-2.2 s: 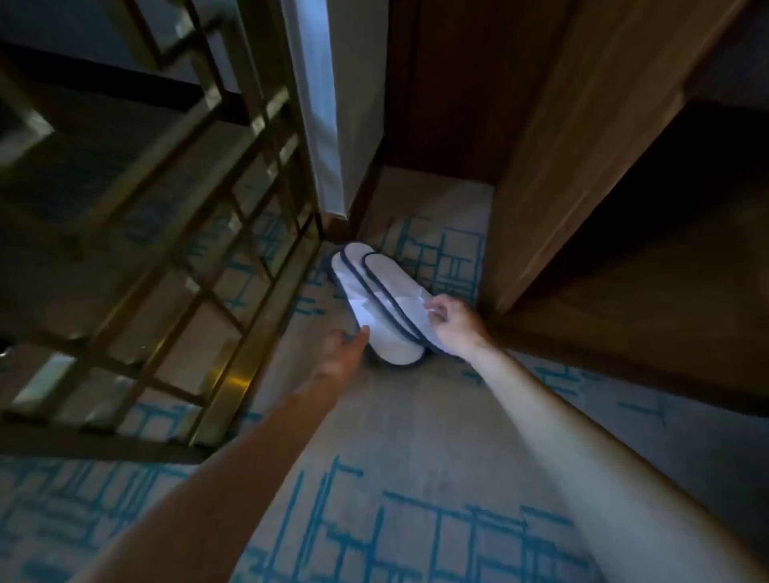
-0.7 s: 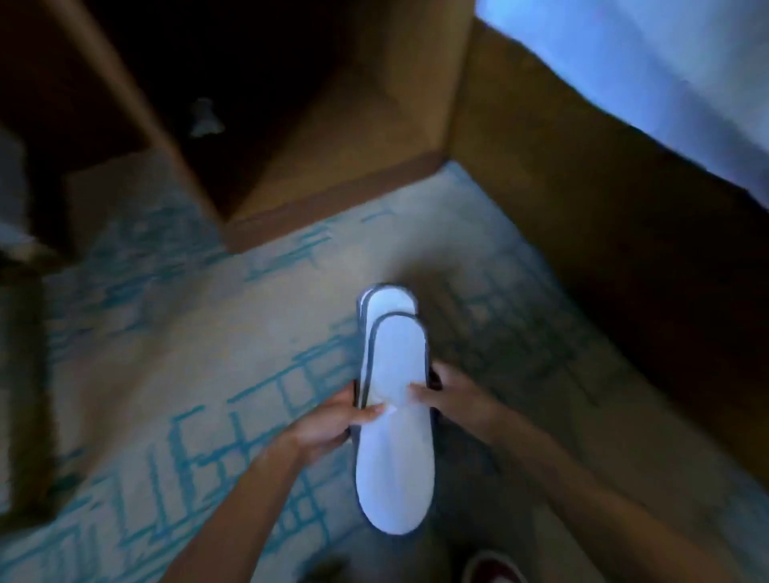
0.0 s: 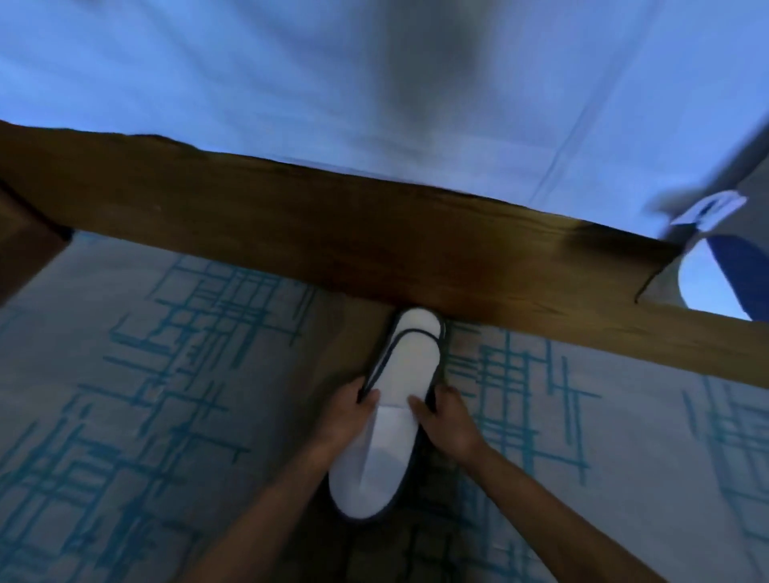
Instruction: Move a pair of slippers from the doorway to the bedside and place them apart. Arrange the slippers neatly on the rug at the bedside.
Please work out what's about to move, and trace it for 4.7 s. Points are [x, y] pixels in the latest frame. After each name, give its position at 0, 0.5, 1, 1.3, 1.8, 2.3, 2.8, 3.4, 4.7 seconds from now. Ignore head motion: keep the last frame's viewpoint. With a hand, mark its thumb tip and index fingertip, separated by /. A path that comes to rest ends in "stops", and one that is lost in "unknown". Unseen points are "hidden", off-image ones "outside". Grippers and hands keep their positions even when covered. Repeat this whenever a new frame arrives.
white slipper with dark trim: [388, 421] [395, 422] [465, 438] [540, 457] [572, 462] [581, 450] [587, 443] [587, 441] [587, 425]
white slipper with dark trim: [417, 321] [420, 323] [401, 394] [401, 394] [401, 394] [401, 394] [401, 394] [401, 394] [397, 399]
left hand: [378, 392]/[381, 382] [378, 390]/[378, 376] [438, 393]/[445, 395] [508, 411]/[519, 394] [541, 428]/[543, 405] [550, 423]/[548, 391] [554, 415]/[551, 386] [554, 414]/[550, 384] [363, 388]/[363, 385]
right hand: [407, 398]/[413, 396] [422, 399]/[435, 392] [501, 413]/[503, 391] [572, 439]/[575, 414] [600, 454]/[600, 419] [611, 439]/[608, 410] [618, 427]/[617, 420] [617, 426]/[613, 402] [424, 414]/[424, 408]

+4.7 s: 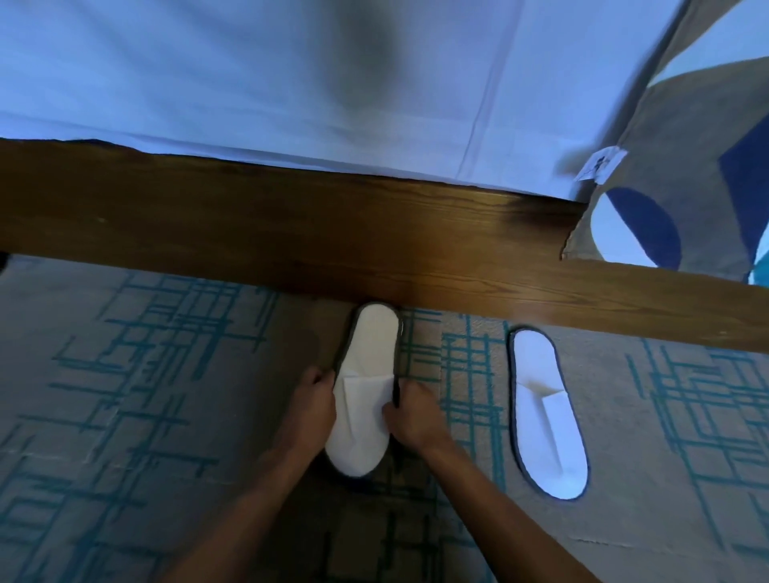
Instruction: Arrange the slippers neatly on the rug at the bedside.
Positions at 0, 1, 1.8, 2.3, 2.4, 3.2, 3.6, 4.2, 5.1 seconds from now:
white slipper with dark trim: [364, 389] [627, 441] [617, 422] [612, 420] [612, 419] [613, 419] [610, 402] stops
white slipper with dark trim: hidden [365, 384] [365, 384] [365, 384] [365, 384] [365, 384] [365, 384] [365, 385] [464, 398]
left hand: [329, 382]/[330, 381] [582, 420]/[583, 419] [592, 423]/[582, 416] [583, 421]/[573, 389] [583, 421]/[573, 389] [579, 417]/[576, 389] [506, 371]/[508, 382] [327, 386]/[327, 392] [426, 399]/[428, 395]
right hand: [391, 400]/[391, 395] [666, 461]/[656, 457] [659, 434]/[643, 423] [650, 435]/[637, 413] [650, 434]/[636, 412] [657, 431]/[636, 411] [637, 399]/[639, 389] [411, 398]/[421, 398] [499, 418]/[496, 406]

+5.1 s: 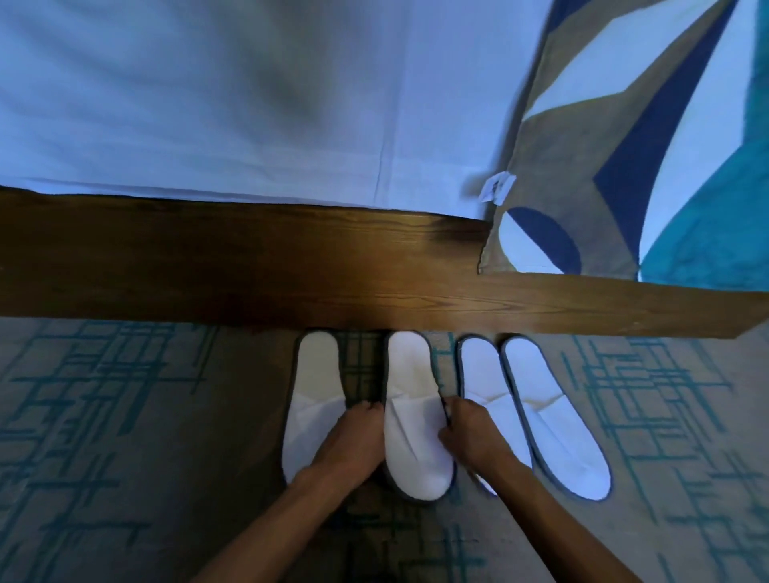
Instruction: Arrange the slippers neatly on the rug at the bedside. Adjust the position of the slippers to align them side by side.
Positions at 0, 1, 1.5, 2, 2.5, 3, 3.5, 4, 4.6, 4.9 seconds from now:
white slipper with dark trim: [416, 414] [630, 422] [619, 413] [613, 413] [609, 413] [606, 414] [608, 413] [611, 413] [605, 398] [605, 398]
left hand: [377, 420]/[379, 416] [606, 430]/[597, 415] [598, 423]/[589, 411] [595, 425]/[589, 404] [597, 418]/[587, 402] [587, 414]/[579, 399] [589, 414]/[577, 419] [585, 412]/[575, 400] [435, 381]/[434, 389] [303, 416]/[302, 400]
right hand: [449, 429]/[446, 418] [676, 441]/[659, 420] [664, 435]/[644, 409] [652, 435]/[635, 412] [646, 426]/[627, 405] [640, 428]/[626, 400] [641, 425]/[629, 398] [642, 422]/[627, 397] [577, 389]/[578, 379] [432, 401]/[437, 396]

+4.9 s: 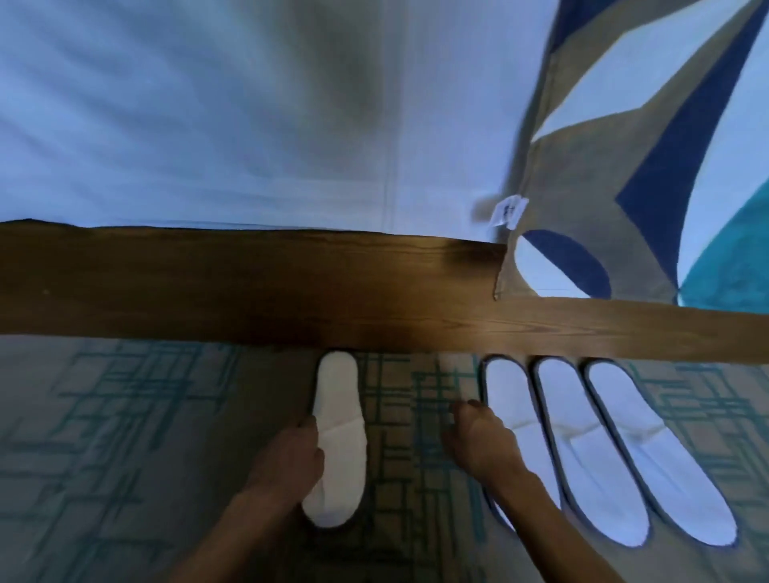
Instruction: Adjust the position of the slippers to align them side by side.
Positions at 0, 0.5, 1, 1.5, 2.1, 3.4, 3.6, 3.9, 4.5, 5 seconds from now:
white slipper with dark trim: [655, 448] [655, 448] [655, 448] [655, 448] [655, 448] [655, 448] [655, 448] [655, 448] [647, 423] [645, 424]
white slipper with dark trim: [338, 438] [341, 437] [404, 453] [617, 496] [748, 486] [733, 445] [734, 445] [738, 443] [732, 444] [722, 447]
left hand: [318, 441]/[319, 424] [311, 451]/[312, 432] [378, 467]/[369, 457] [578, 513]/[564, 474] [695, 501]/[684, 472] [702, 464]/[677, 431] [705, 463]/[677, 426] [717, 465]/[687, 435] [713, 463]/[700, 455] [711, 463]/[695, 454]
right hand: [451, 429]/[457, 424] [367, 441]/[373, 422] [438, 452]/[438, 438] [669, 509]/[654, 483] outside outside/[751, 435] [760, 452]/[744, 430] [765, 446]/[746, 432] [768, 459]/[743, 437] [759, 468]/[735, 438]

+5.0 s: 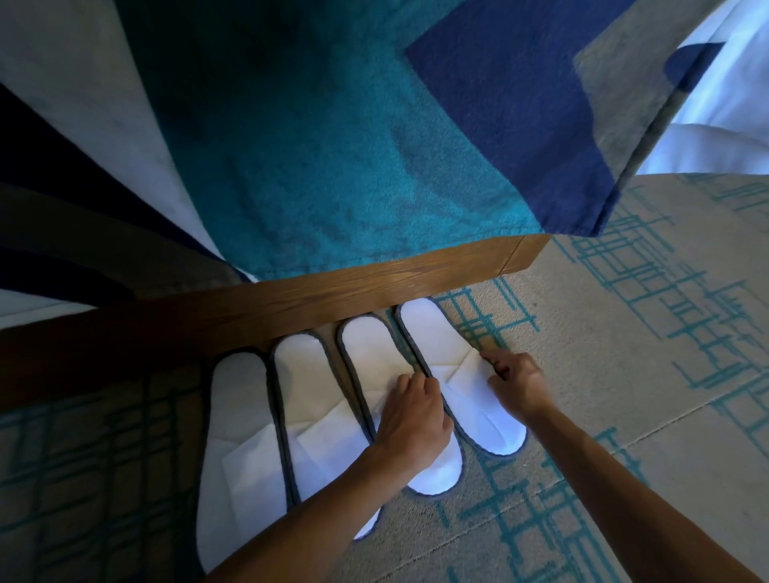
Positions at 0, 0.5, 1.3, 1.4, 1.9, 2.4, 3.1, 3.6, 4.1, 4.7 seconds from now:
white slipper with dark trim: [242, 450] [242, 450] [242, 450] [242, 450] [243, 459] [239, 464] [238, 463] [169, 488] [93, 514] outside
white slipper with dark trim: [318, 426] [318, 426] [318, 426] [318, 426] [326, 429] [321, 423] [333, 421] stops
white slipper with dark trim: [383, 383] [384, 382] [393, 396] stops
left hand: [444, 403]/[434, 395] [444, 401]/[432, 396] [431, 407]/[425, 399] [411, 402]/[411, 395] [202, 499]/[193, 443] [192, 530]/[196, 471] [211, 504]/[196, 444] unknown
right hand: [495, 383]/[480, 357] [494, 379]/[481, 354] [514, 390]/[496, 364] [510, 388]/[497, 365] [375, 475]/[361, 446] [330, 524]/[321, 463] [275, 511]/[278, 464] unknown

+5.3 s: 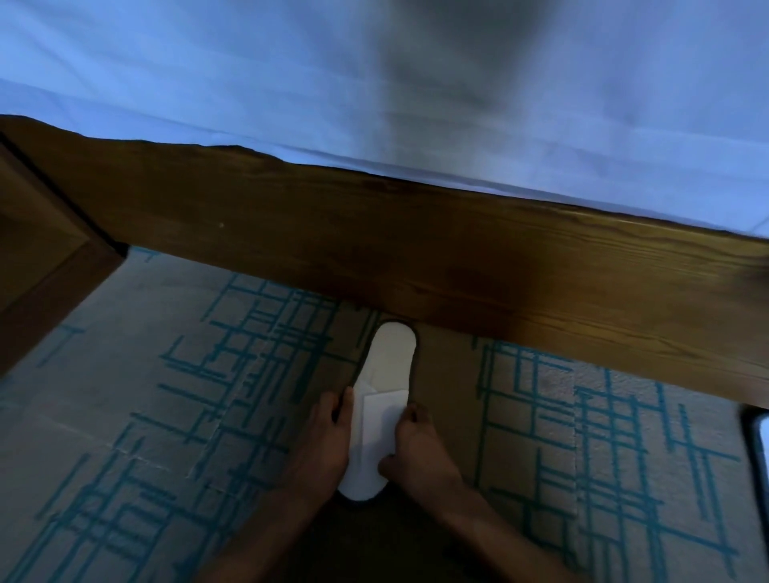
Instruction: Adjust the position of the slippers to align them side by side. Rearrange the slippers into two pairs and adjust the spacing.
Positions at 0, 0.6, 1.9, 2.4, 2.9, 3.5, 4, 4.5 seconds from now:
white slipper with dark trim: [763, 451] [763, 451] outside outside [760, 541] [553, 471] [475, 432] [453, 425]
left hand: [351, 389]/[354, 413] [346, 405]/[345, 395] [749, 545]/[748, 496] [699, 541]/[712, 475] [606, 500]/[612, 448] [466, 478]/[473, 433] [414, 441]/[413, 409] [406, 440]/[404, 395]
right hand: [384, 453]/[414, 395] [386, 450]/[399, 412] outside outside [697, 522]/[678, 479] [538, 464]/[542, 417] [479, 433]/[479, 397] [460, 434]/[471, 386]

